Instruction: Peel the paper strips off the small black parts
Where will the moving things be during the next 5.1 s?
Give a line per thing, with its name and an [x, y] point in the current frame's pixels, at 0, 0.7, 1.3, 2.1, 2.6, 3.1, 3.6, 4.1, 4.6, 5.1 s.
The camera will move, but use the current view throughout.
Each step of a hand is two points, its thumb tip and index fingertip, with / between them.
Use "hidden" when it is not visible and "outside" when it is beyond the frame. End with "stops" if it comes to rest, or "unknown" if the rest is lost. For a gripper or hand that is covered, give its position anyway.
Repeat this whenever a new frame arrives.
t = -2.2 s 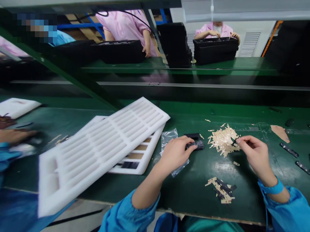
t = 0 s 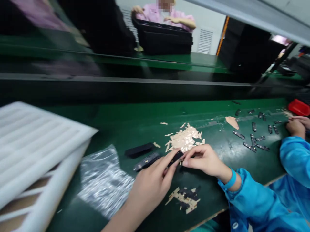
small black plastic part: [175, 159] [173, 163] [178, 165] stops
left hand: [173, 164]/[177, 152] [177, 162]/[177, 155] [178, 173]/[181, 150] stops
right hand: [180, 167]/[183, 164] [184, 159]/[187, 160] [181, 162]/[186, 163] [181, 163]/[185, 164] [181, 163]/[185, 165] [180, 162]/[184, 164] [181, 163]/[184, 164] stops

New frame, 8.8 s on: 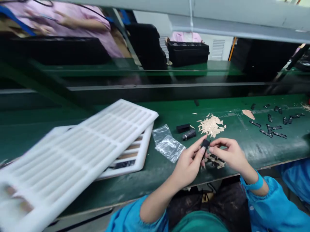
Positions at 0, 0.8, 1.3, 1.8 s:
small black plastic part: [205, 146] [175, 157] [177, 160] [180, 163]
left hand: [207, 148]/[207, 135] [171, 160]/[176, 165] [172, 161]/[174, 169] [176, 163]/[177, 173]
right hand: [211, 149]/[210, 149] [175, 157]/[180, 160] [174, 163]/[181, 163] [184, 160]/[188, 163]

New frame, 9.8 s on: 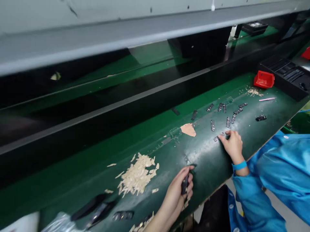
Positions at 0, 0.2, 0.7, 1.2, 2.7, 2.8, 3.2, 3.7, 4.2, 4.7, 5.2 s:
small black plastic part: [185, 184] [193, 169] [190, 154] [198, 132] [203, 124] [204, 124] [205, 122] [199, 121] [196, 121] [200, 119] [197, 121]
small black plastic part: [220, 137] [219, 138] [190, 155] [198, 133] [203, 125] [204, 126] [205, 123] [199, 123] stops
small black plastic part: [213, 125] [213, 125] [213, 126] [201, 134] [203, 128] [203, 128] [205, 126] [199, 126] stops
small black plastic part: [233, 119] [233, 119] [233, 119] [233, 119] [232, 119] [230, 119] [207, 122] [199, 124] stops
small black plastic part: [220, 107] [220, 107] [220, 107] [220, 107] [220, 107] [220, 107] [220, 107] [218, 106] [219, 109] [201, 117] [197, 122]
left hand: [189, 167]/[192, 168] [194, 154]/[199, 157] [191, 140]/[197, 145] [199, 121]/[202, 125] [201, 114]/[207, 120] [202, 115]/[208, 120] [200, 113]/[209, 116] [196, 111]/[202, 116] [194, 111]/[199, 115] [198, 109]/[204, 114] [195, 110]/[201, 115]
right hand: [221, 136]/[226, 134] [216, 139]/[219, 139] [212, 126]/[216, 126] [205, 127]/[211, 131] [229, 117]/[233, 122] [228, 117]/[231, 122] [209, 120]/[210, 125] [217, 104]/[224, 107] [219, 109]/[221, 110] [203, 115]/[202, 117] [209, 115]/[214, 112]

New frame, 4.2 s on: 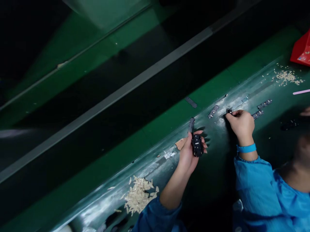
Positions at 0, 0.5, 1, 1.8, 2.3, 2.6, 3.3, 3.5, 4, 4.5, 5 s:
small black plastic part: [197, 145] [202, 138] [198, 146] hidden hidden [238, 123] stops
small black plastic part: [229, 112] [203, 135] [198, 146] hidden hidden hidden hidden hidden hidden hidden hidden
small black plastic part: [191, 124] [191, 124] [191, 124] [191, 124] [191, 124] [191, 124] [193, 125] [193, 125] [210, 150] [212, 159] [218, 169]
left hand: [191, 131]/[201, 132] [198, 125]/[207, 128] [194, 129]/[203, 133] [206, 102]/[208, 108] [246, 118]/[238, 112] [235, 129]/[231, 117] [196, 131]/[188, 129] [193, 131]/[193, 132] [201, 169]/[207, 162] [203, 185]/[209, 176] [222, 216]/[221, 186]
right hand: [229, 114]/[232, 115] [206, 140]/[204, 141] [215, 127]/[222, 120] [227, 125]/[229, 127] [239, 139]/[238, 135] [222, 172]/[227, 157] [220, 199]/[223, 178] [219, 197]/[221, 176] [217, 189]/[218, 171] [216, 188]/[218, 170] [216, 184]/[219, 167]

